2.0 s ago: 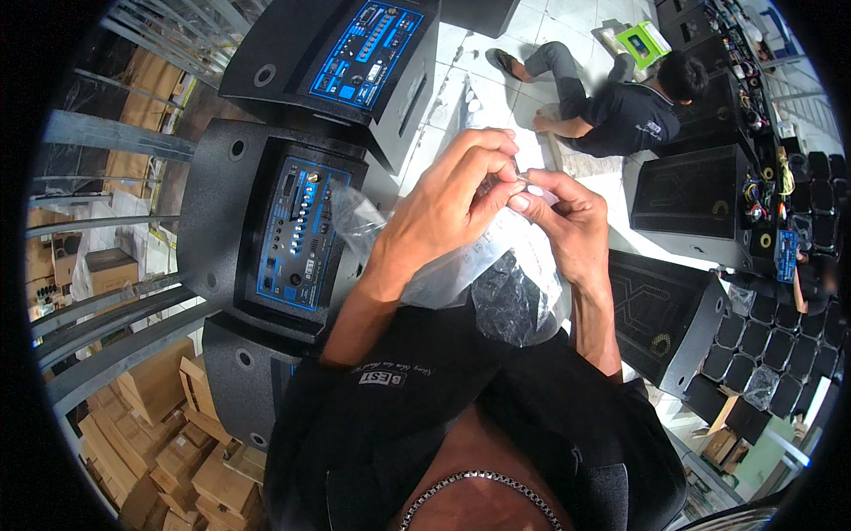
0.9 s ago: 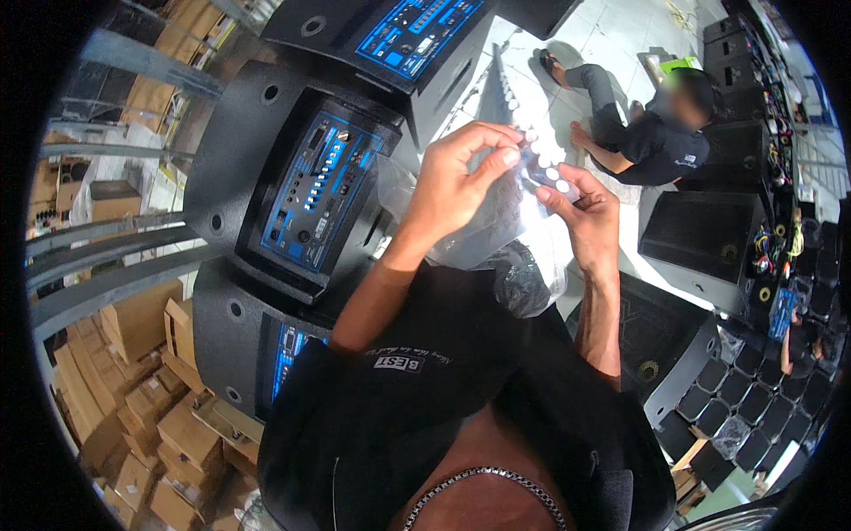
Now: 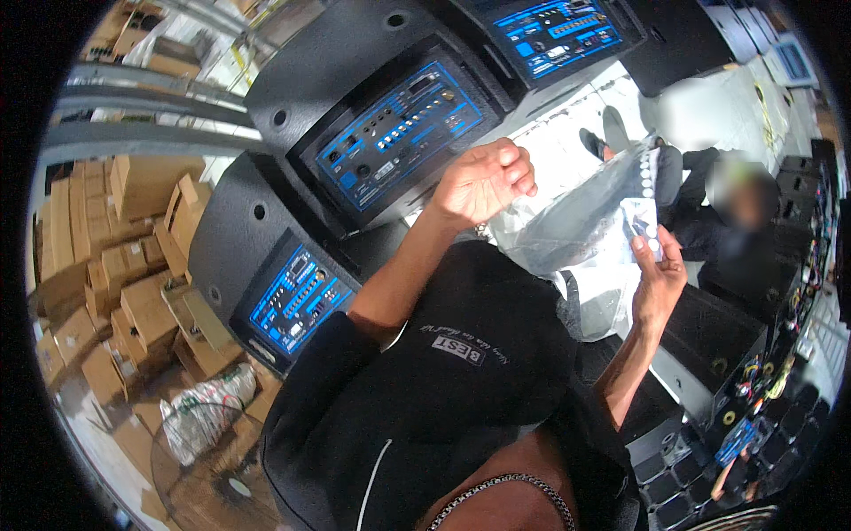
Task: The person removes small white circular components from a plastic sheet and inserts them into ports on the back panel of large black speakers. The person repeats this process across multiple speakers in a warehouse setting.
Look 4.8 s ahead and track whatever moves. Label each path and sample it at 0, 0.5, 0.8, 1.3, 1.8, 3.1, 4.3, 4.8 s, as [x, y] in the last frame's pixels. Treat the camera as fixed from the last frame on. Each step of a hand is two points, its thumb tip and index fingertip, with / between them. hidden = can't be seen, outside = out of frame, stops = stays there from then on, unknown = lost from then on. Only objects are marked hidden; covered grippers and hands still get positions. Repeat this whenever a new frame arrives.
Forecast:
clear plastic sheet with white dots: [594, 232] [597, 206] [592, 221] [585, 215] [579, 215] [576, 214] [576, 220] [616, 223]
small white circular sticker: [532, 190] [400, 151] [398, 148] [398, 149] [398, 149] [399, 150] [393, 150] hidden
left hand: [500, 160]/[508, 166] [396, 151]/[398, 155] [392, 149]/[395, 153] [393, 147]/[393, 153] [393, 147]/[392, 153] [396, 149]/[387, 158] [387, 154]/[380, 160] [568, 121]/[565, 92]
right hand: [635, 239]/[649, 223] [633, 238]/[641, 222] [626, 240]/[635, 226] [624, 240]/[631, 226] [615, 243]/[625, 228] [613, 245]/[622, 229] [607, 243]/[615, 228] [646, 241]/[660, 224]

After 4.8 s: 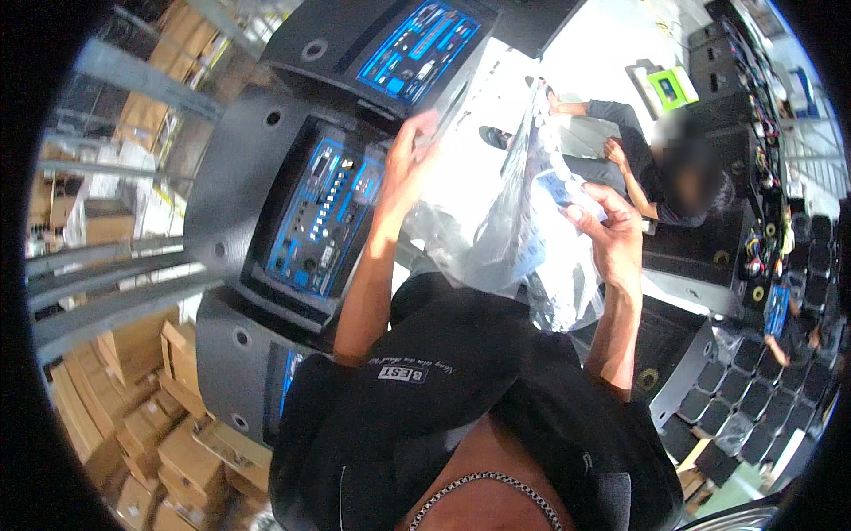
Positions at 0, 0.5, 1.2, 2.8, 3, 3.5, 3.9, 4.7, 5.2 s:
clear plastic sheet with white dots: [529, 212] [585, 193] [625, 70] [614, 20] [616, 18] [619, 26] [618, 31] [559, 52] [575, 72]
small white circular sticker: hidden hidden hidden outside outside outside outside [529, 9] [436, 70]
left hand: [446, 143]/[433, 116] [598, 91]/[594, 89] [620, 39]/[596, 32] outside outside outside [607, 0]/outside [520, 8]/[526, 12] [436, 72]/[440, 75]
right hand: [565, 214]/[571, 190] [630, 267]/[650, 239] [661, 59]/[646, 59] [619, 17]/[612, 9] [620, 16]/[612, 8] [620, 19]/[613, 10] [616, 18]/[611, 10] [573, 41]/[566, 32] [590, 48]/[585, 42]

